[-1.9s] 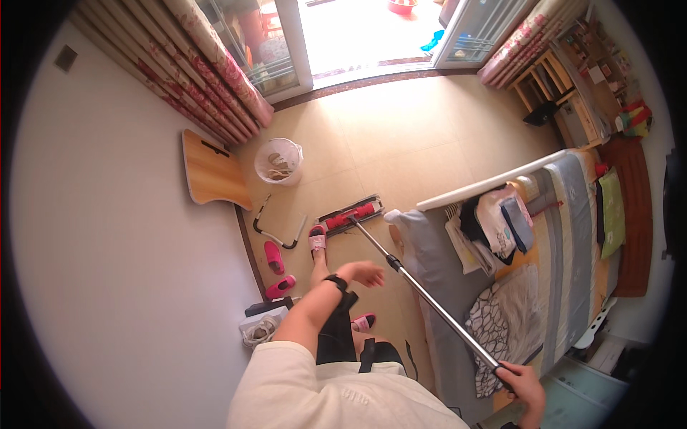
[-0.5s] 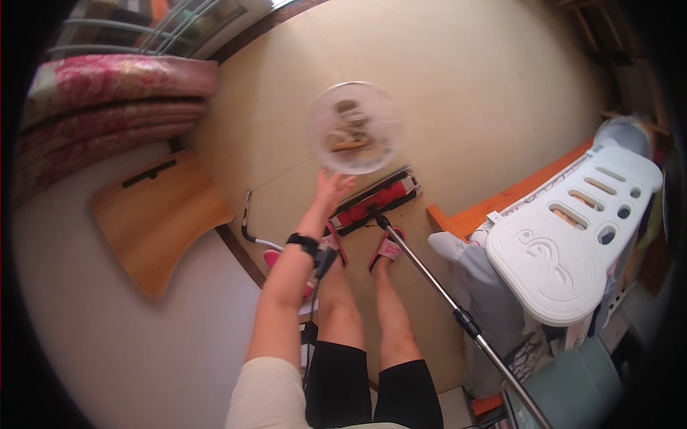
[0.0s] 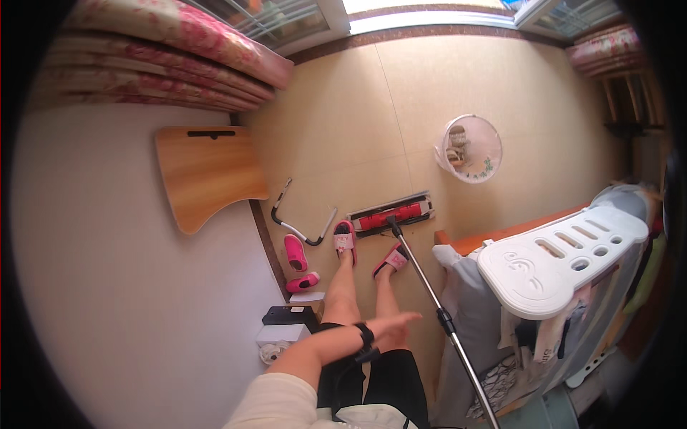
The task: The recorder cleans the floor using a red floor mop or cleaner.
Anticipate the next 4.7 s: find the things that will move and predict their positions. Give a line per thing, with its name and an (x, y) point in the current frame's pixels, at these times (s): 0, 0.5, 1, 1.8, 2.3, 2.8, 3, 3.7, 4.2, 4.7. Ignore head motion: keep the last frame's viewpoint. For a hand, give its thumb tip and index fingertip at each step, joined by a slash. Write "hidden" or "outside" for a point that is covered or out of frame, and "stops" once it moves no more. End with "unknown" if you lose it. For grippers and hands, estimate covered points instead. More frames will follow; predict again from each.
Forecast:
red flat mop with metal handle: (391, 216) (371, 200) (225, 88) (189, 98) (136, 136) (156, 113) (166, 115) (201, 131) (205, 79) (236, 37)
wooden lap desk board: (209, 174) (209, 174) (209, 174) (209, 174) (209, 174) (200, 173) (201, 173) (204, 168) (283, 38) (292, 30)
left hand: (409, 313)/(407, 320) (432, 307)/(440, 316) (358, 186)/(367, 193) (314, 188)/(304, 189) (225, 213)/(217, 205) (179, 204)/(172, 208) (186, 196)/(183, 201) (155, 206)/(154, 200) (205, 52)/(209, 43) (243, 24)/(246, 18)
right hand: outside outside (454, 423)/(458, 379) (340, 403)/(355, 342) outside/(380, 417) outside/(406, 423) outside/(408, 420) (441, 420)/(443, 372) outside/(451, 382) outside/(455, 389)

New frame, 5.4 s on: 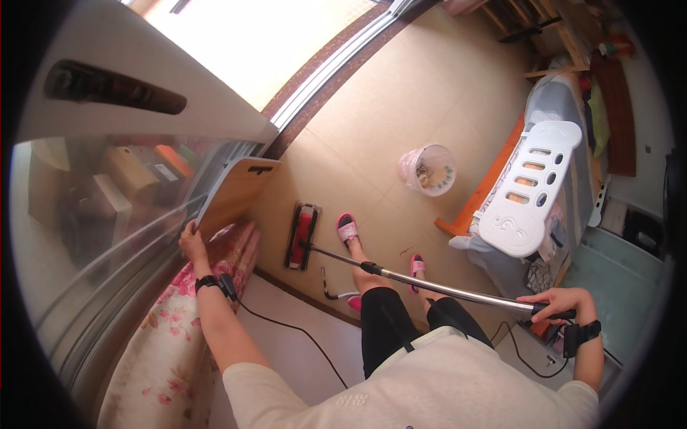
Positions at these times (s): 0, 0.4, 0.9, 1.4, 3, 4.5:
red flat mop with metal handle: (303, 237) (298, 248) (316, 287) (343, 344) (297, 323) (360, 279)
left hand: (197, 228)/(193, 219) (267, 245)/(265, 242) (400, 258)/(399, 256) (382, 271)/(382, 270) (362, 268)/(368, 265) (398, 262)/(397, 261)
right hand: (538, 324)/(522, 302) (540, 316)/(525, 293) (541, 322)/(523, 301) (532, 341)/(516, 326) (492, 319)/(472, 305) (508, 318)/(497, 305)

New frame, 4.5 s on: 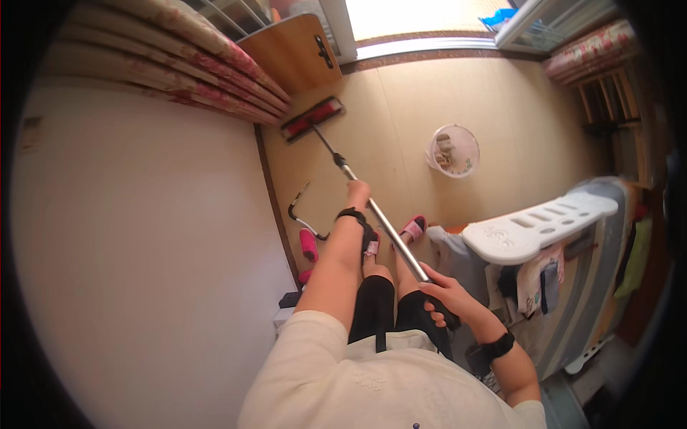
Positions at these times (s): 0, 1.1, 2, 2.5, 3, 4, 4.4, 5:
red flat mop with metal handle: (312, 119) (298, 182) (299, 170) (375, 166) (414, 246) (315, 175) (296, 187) (321, 240)
left hand: (361, 184)/(361, 189) (354, 226)/(355, 236) (340, 215)/(337, 225) (409, 247)/(404, 253) (416, 326)/(415, 325) (357, 220)/(356, 230) (325, 221)/(325, 230) (372, 265)/(374, 273)
right hand: (427, 292)/(425, 271) (442, 314)/(434, 289) (422, 305)/(415, 282) (444, 365)/(452, 348) (436, 423)/(441, 410) (397, 343)/(399, 322) (377, 334)/(376, 313) (436, 371)/(435, 354)

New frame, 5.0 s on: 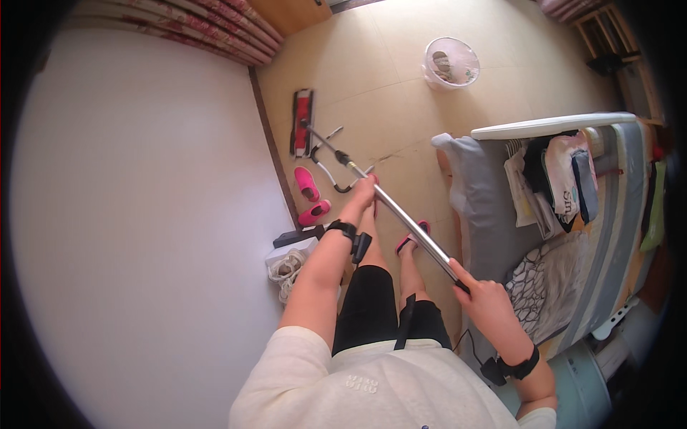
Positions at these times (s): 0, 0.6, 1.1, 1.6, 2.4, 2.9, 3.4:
red flat mop with metal handle: (304, 123) (297, 111) (324, 118) (320, 114) hidden hidden (281, 93)
U-shaped metal desk leg: (326, 174) (326, 174) (324, 174) (310, 180) (268, 101) (261, 87) (261, 87)
left hand: (372, 175)/(376, 187) (349, 192)/(351, 196) (338, 194)/(331, 194) (318, 199)/(317, 202) (261, 129)/(255, 130) (329, 136)/(338, 150) (374, 128)/(380, 131)
right hand: (460, 292)/(456, 260) (509, 276)/(519, 266) (560, 250)/(575, 249) (548, 230)/(561, 228) unknown

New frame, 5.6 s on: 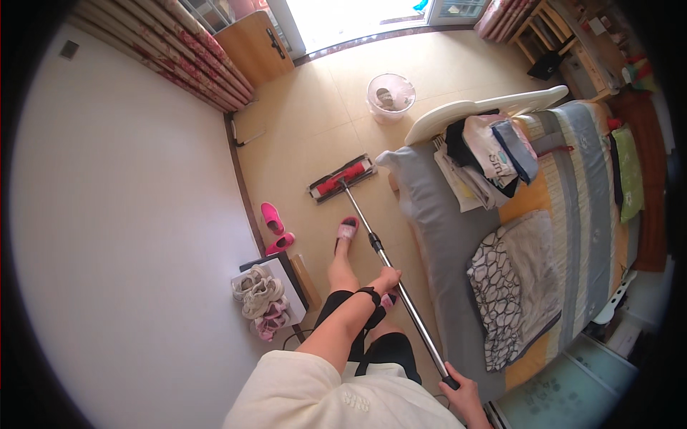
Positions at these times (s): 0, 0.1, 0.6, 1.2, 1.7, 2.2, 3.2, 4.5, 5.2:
red flat mop with metal handle: (341, 179) (342, 178) (361, 139) (350, 130) (348, 166) (340, 137) (326, 210) (350, 233) (369, 242)
pair of bright pink shoes: (276, 230) (276, 230) (276, 230) (276, 230) (276, 230) (276, 230) (276, 230) (276, 230) (293, 228)
left hand: (401, 276)/(395, 276) (399, 266)/(396, 271) (413, 237)/(411, 247) (399, 229)/(390, 226) (379, 285)/(376, 284) (369, 255)/(369, 254) (396, 290)/(393, 290) (293, 243)/(280, 238) (302, 233)/(297, 235)
right hand: (441, 385)/(449, 363) (446, 380)/(453, 360) (442, 357)/(449, 336) (431, 357)/(430, 341) (418, 369)/(402, 373) (422, 338)/(420, 358) (450, 380)/(449, 363) (533, 391)/(546, 388) (572, 378)/(584, 373)

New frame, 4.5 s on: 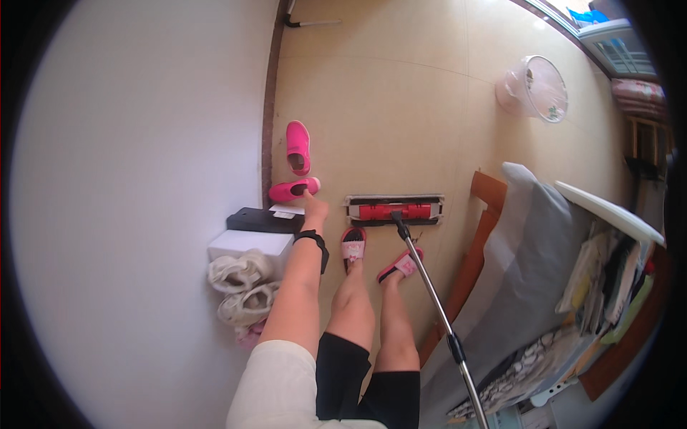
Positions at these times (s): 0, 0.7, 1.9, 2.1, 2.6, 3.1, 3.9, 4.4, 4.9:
red flat mop with metal handle: (394, 211) (399, 218) (381, 234) (380, 245) (376, 259) (385, 379) (306, 308) (207, 184) (324, 154)
pair of bright pink shoes: (296, 166) (327, 176) (235, 296) (224, 298) (222, 302) stops
left hand: (321, 202)/(304, 186) (336, 187)/(328, 187) (238, 317)/(235, 314) (226, 320)/(222, 318) (249, 327)/(235, 310) (477, 365)/(452, 361) (455, 288)/(459, 297) (373, 224)/(380, 229) (465, 273)/(468, 275)

